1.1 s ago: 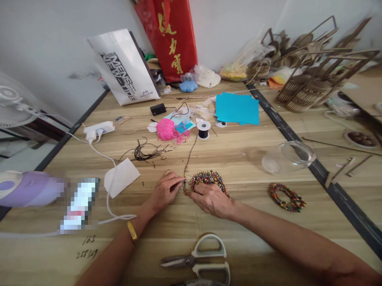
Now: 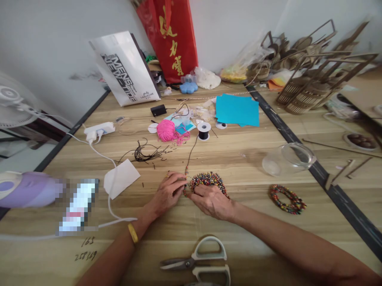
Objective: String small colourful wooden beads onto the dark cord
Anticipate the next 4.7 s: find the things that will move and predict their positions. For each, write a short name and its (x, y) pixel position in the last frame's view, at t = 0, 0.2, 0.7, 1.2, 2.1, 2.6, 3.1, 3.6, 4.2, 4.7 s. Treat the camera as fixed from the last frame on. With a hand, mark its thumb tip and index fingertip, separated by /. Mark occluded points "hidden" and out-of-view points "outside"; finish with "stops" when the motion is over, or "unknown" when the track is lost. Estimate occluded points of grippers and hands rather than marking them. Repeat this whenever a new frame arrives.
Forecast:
dark cord strung with colourful beads: (186, 184) (186, 184) (187, 184) (186, 184) (187, 182) (186, 182) (185, 183) (185, 184) (189, 180) (192, 175)
left hand: (184, 186)/(192, 183) (184, 186)/(192, 183) (183, 184)/(191, 182) (183, 181)/(190, 175) (185, 176)/(191, 173) (189, 173)/(190, 173) (187, 174)/(188, 176) (185, 176)/(186, 178) (189, 171)/(192, 171) (189, 170)/(197, 165)
right hand: (195, 199)/(192, 200) (195, 199)/(192, 200) (195, 199)/(191, 200) (195, 199)/(192, 201) (195, 199)/(193, 200) (194, 200)/(192, 200) (193, 199)/(190, 199) (194, 199)/(193, 200) (195, 185)/(193, 180) (191, 166)/(197, 174)

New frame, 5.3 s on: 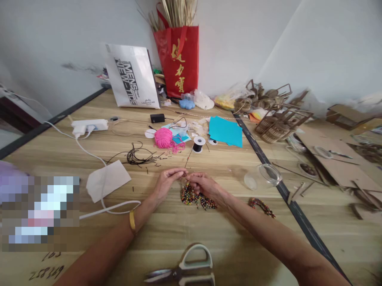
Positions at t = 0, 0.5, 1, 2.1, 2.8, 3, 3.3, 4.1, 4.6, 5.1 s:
left hand: (184, 173)/(186, 171) (185, 175)/(183, 174) (191, 174)/(185, 178) (191, 163)/(185, 166) (188, 162)/(183, 165) (189, 164)/(188, 168) (192, 176)/(192, 178) (186, 176)/(186, 177) stops
right hand: (186, 178)/(192, 183) (183, 179)/(186, 185) (183, 178)/(186, 184) (187, 176)/(187, 181) (189, 186)/(187, 193) (190, 183)/(188, 191) (192, 180)/(190, 188) (196, 191)/(189, 190) (202, 209)/(202, 202) (197, 194)/(197, 198)

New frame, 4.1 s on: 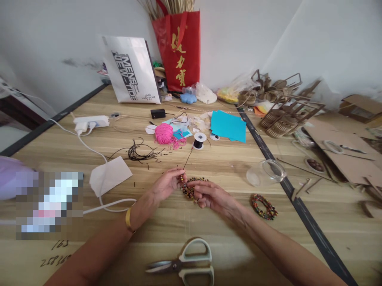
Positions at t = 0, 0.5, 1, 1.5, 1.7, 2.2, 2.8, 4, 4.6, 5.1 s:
dark cord strung with colourful beads: (183, 179) (178, 178) (180, 178) (184, 174) (185, 174) (184, 175) (183, 177) (188, 174) stops
right hand: (195, 187)/(189, 186) (201, 205)/(201, 198) (196, 190)/(196, 194) (186, 171)/(185, 171) (186, 169)/(187, 170) (187, 166)/(190, 168) (194, 177)/(192, 174) (190, 165)/(193, 167) (189, 167)/(192, 169) (192, 169)/(191, 168)

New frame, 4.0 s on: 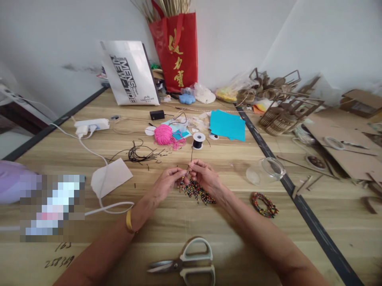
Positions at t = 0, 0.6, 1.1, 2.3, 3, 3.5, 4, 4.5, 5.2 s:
dark cord strung with colourful beads: (187, 174) (188, 174) (189, 175) (188, 175) (190, 173) (190, 173) (191, 175) (192, 174) (196, 173)
left hand: (188, 172)/(188, 176) (188, 173)/(188, 175) (190, 175)/(189, 177) (189, 175)/(188, 178) (191, 175)/(189, 180) (191, 175)/(189, 180) (192, 177)/(189, 181) (174, 166)/(180, 165) (205, 192)/(204, 177)
right hand: (189, 165)/(192, 167) (188, 167)/(191, 169) (191, 169)/(190, 168) (193, 171)/(193, 172) (193, 171)/(192, 172) (192, 170)/(192, 171) (194, 175)/(189, 176) (196, 173)/(193, 175) (198, 169)/(196, 169)

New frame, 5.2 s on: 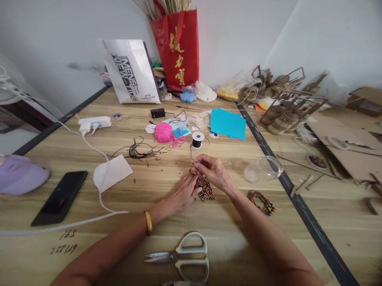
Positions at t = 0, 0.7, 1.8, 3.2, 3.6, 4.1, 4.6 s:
dark cord strung with colourful beads: (193, 169) (192, 168) (191, 170) (187, 171) (183, 176) (177, 181) (177, 182)
left hand: (201, 189)/(202, 174) (192, 186)/(196, 176) (203, 200)/(198, 175) (186, 175)/(186, 169) (184, 176)/(185, 179) (181, 178)/(181, 179) (182, 181)/(181, 187)
right hand: (195, 165)/(193, 165) (198, 163)/(197, 164) (193, 165)/(193, 167) (189, 168)/(189, 171) (184, 172)/(184, 174) (183, 174)/(185, 175) (181, 179)/(180, 182)

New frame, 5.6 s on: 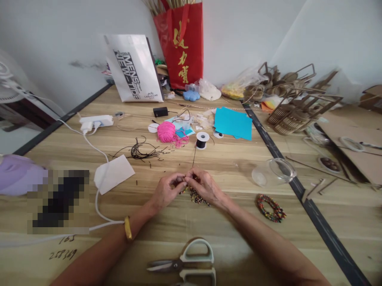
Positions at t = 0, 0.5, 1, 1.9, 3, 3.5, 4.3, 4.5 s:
left hand: (186, 184)/(187, 181) (186, 184)/(185, 186) (189, 186)/(186, 186) (186, 185)/(185, 184) (181, 175)/(179, 181) (183, 176)/(180, 180) (185, 178)/(182, 183) (187, 181)/(185, 185)
right hand: (186, 179)/(188, 183) (185, 179)/(187, 183) (185, 178)/(187, 183) (185, 181)/(185, 184) (188, 186)/(188, 189) (190, 194)/(190, 194) (190, 189)/(189, 188) (189, 182)/(183, 178)

